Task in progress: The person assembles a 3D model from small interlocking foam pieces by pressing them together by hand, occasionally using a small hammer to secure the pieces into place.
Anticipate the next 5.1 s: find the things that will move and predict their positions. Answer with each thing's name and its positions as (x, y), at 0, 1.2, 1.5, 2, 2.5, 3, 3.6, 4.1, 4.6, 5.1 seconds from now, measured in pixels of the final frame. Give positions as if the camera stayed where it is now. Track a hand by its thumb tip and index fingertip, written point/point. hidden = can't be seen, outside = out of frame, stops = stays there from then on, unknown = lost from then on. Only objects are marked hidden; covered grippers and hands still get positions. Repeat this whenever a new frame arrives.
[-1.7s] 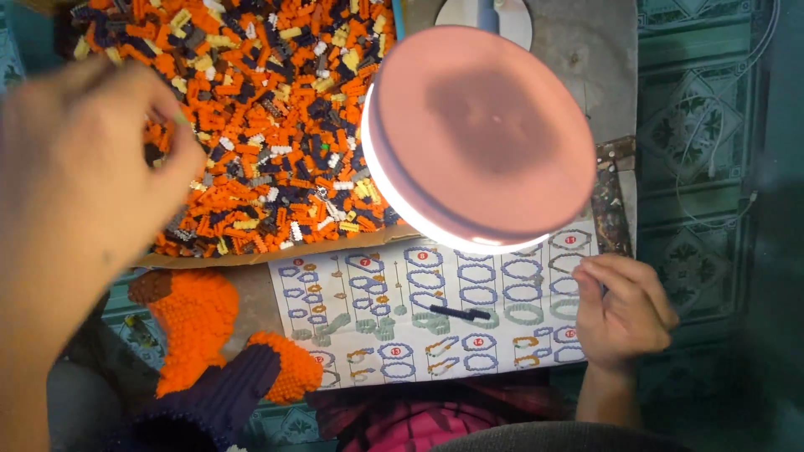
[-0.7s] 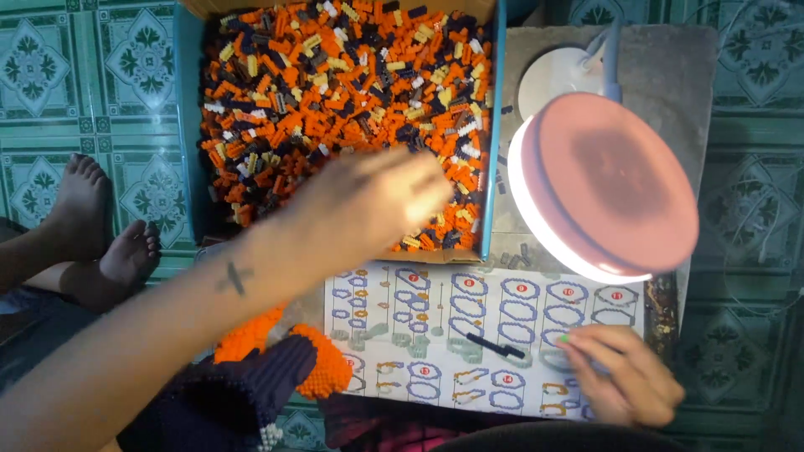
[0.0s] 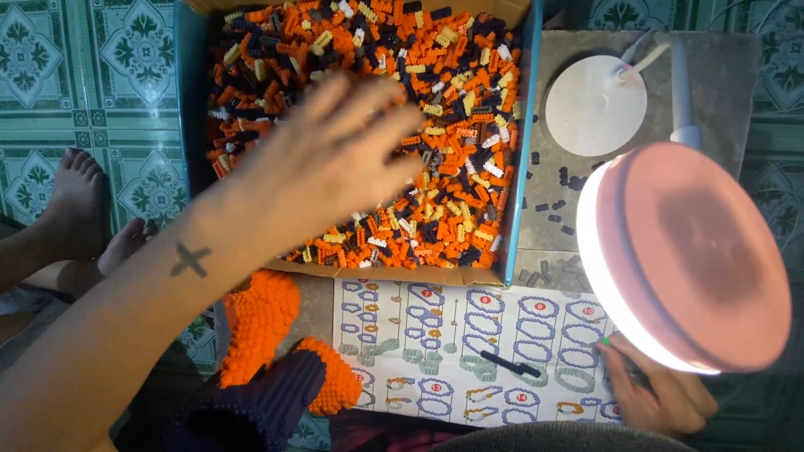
cardboard box of small bricks: (362, 138) (362, 138) (362, 138) (362, 138) (362, 138) (389, 125) (386, 121) (368, 123) (359, 121) (357, 122)
tiny green brick: (607, 342) (592, 338) (589, 337) (595, 340) (592, 339) stops
left hand: (370, 152)/(391, 151) (342, 132)/(380, 118) (368, 134)/(393, 102) (283, 172)/(270, 121) (351, 136)/(374, 102) (239, 131)/(253, 93) (233, 134)/(249, 114) (208, 122)/(201, 100) (216, 126)/(216, 103) (214, 124)/(215, 95)
right hand: (607, 350)/(622, 343) (602, 354)/(603, 334) (599, 353)/(601, 337) (608, 360)/(611, 345) (413, 289)/(378, 251) (369, 224)/(346, 196) (486, 218)/(442, 187) (283, 128)/(257, 67) (372, 215)/(345, 166) (296, 133)/(256, 69)

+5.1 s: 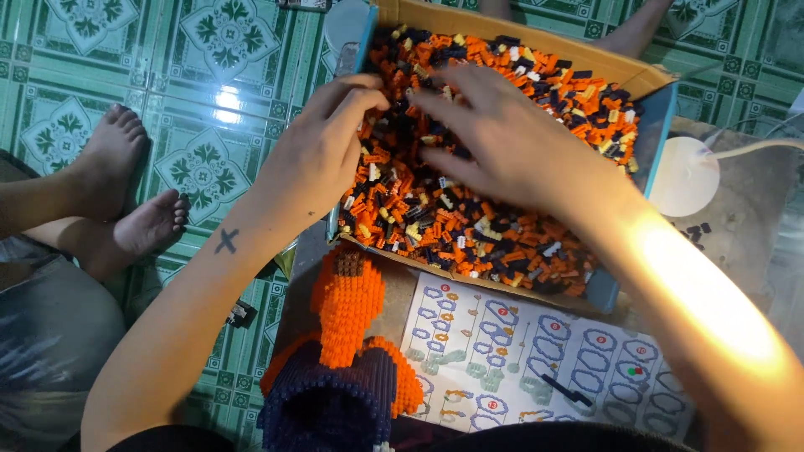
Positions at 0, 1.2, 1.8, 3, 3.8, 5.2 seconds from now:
right hand: (432, 152)/(418, 90) (436, 95)/(422, 93) (539, 40)/(499, 82) (402, 115)/(394, 60) (383, 164)/(418, 144) (522, 47)/(461, 87)

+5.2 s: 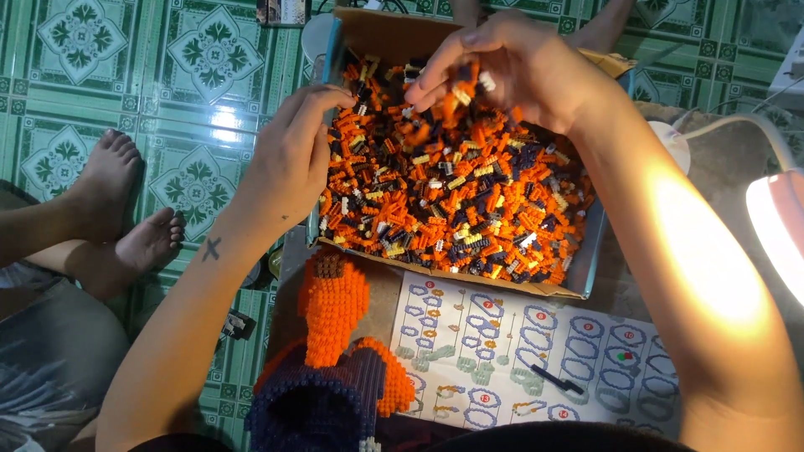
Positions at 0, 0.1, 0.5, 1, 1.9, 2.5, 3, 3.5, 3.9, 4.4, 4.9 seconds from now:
cardboard box of small bricks: (462, 158) (460, 158) (464, 156) (466, 155) (477, 149) (477, 148) (474, 150) (471, 157) stops
handful of mixed small bricks: hidden hidden hidden hidden hidden hidden hidden hidden hidden (463, 158) (464, 139)
left hand: (321, 127)/(349, 99) (321, 126)/(349, 98) (320, 127)/(344, 99) (327, 128)/(349, 103) (325, 137)/(350, 105) (324, 132)/(350, 103) (324, 125)/(349, 102) (323, 125)/(347, 107) (327, 129)/(348, 107) (325, 133)/(350, 113) (329, 140)/(353, 115)
right hand: (472, 43)/(423, 86) (456, 60)/(418, 89) (378, 196)/(376, 142) (403, 183)/(405, 158) (409, 187)/(378, 168) (408, 176)/(396, 177) (342, 273)/(370, 236) (377, 267)/(411, 253) (396, 227)/(418, 227) (442, 93)/(461, 153) (460, 56)/(452, 129)

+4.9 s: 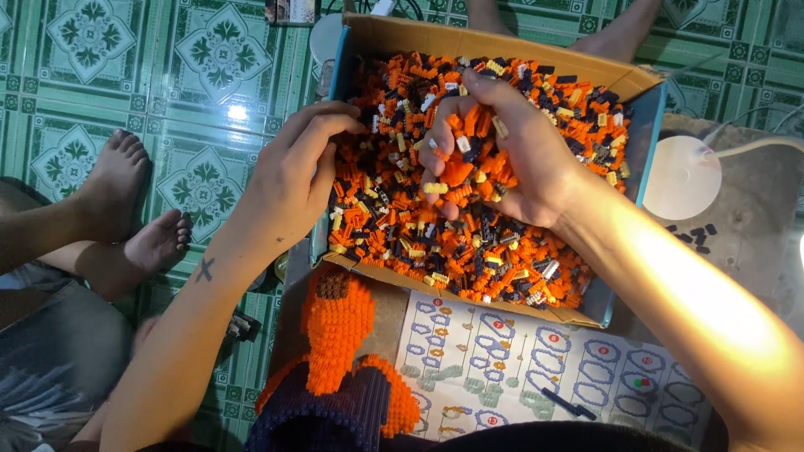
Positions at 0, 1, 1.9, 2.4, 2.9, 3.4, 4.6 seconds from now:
round LED desk lamp: hidden hidden (779, 280) (779, 280) (780, 212) (760, 188) outside
handful of mixed small bricks: (470, 157) (474, 138) hidden hidden hidden hidden hidden
left hand: (331, 151)/(355, 127) (331, 146)/(352, 127) (387, 139)/(411, 105) (604, 338)/outside (733, 202)/outside (658, 159)/(763, 94) (432, 214)/(465, 175)
right hand: (467, 69)/(457, 146) (507, 44)/(437, 129) (393, 253)/(402, 200) (632, 254)/(642, 210) (671, 230)/(682, 212) (667, 230)/(672, 189) (668, 235)/(677, 198)

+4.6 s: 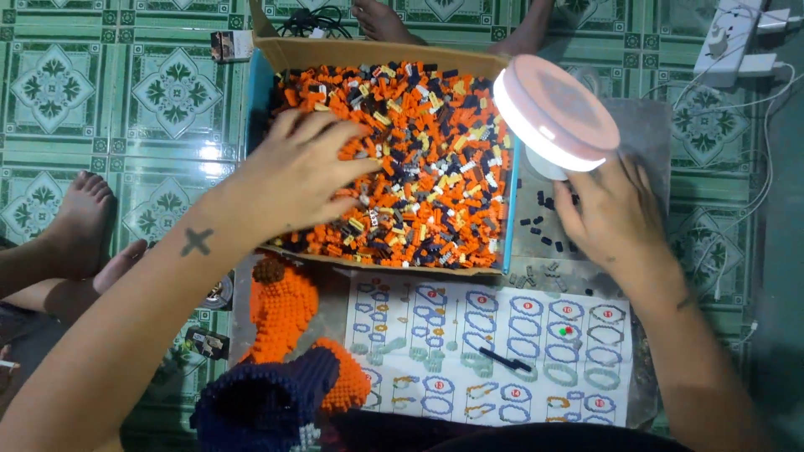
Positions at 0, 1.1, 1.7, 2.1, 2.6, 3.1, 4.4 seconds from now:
left hand: (352, 196)/(376, 158) (421, 208)/(422, 188) (413, 193)/(425, 176) (413, 171)/(383, 175) (439, 203)/(442, 180) (379, 188)/(376, 178) (426, 217)/(446, 192)
right hand: (564, 187)/(563, 153) (506, 244)/(492, 217) (504, 244)/(490, 213) (505, 248)/(488, 217) (507, 248)/(489, 215) (507, 251)/(486, 221) (500, 244)/(490, 201)

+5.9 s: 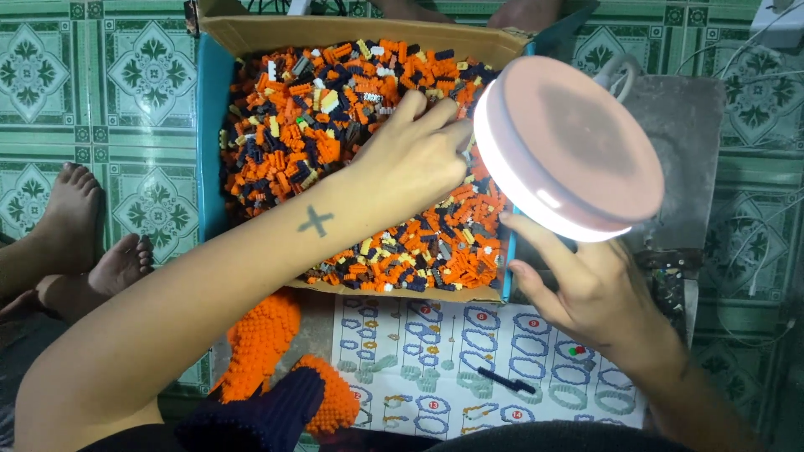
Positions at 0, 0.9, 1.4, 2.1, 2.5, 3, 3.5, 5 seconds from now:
left hand: (445, 175)/(443, 162) (360, 156)/(369, 138) (351, 151)/(361, 128) (335, 136)/(336, 160) (371, 147)/(369, 146) (334, 71)/(345, 89) (356, 130)/(355, 148) (360, 123)/(348, 115)
right hand: (520, 266)/(508, 220) (467, 178)/(460, 158) (436, 148)/(439, 140) (429, 151)/(436, 137) (441, 148)/(442, 131) (471, 130)/(469, 133) (447, 144)/(448, 128) (397, 145)/(391, 124)

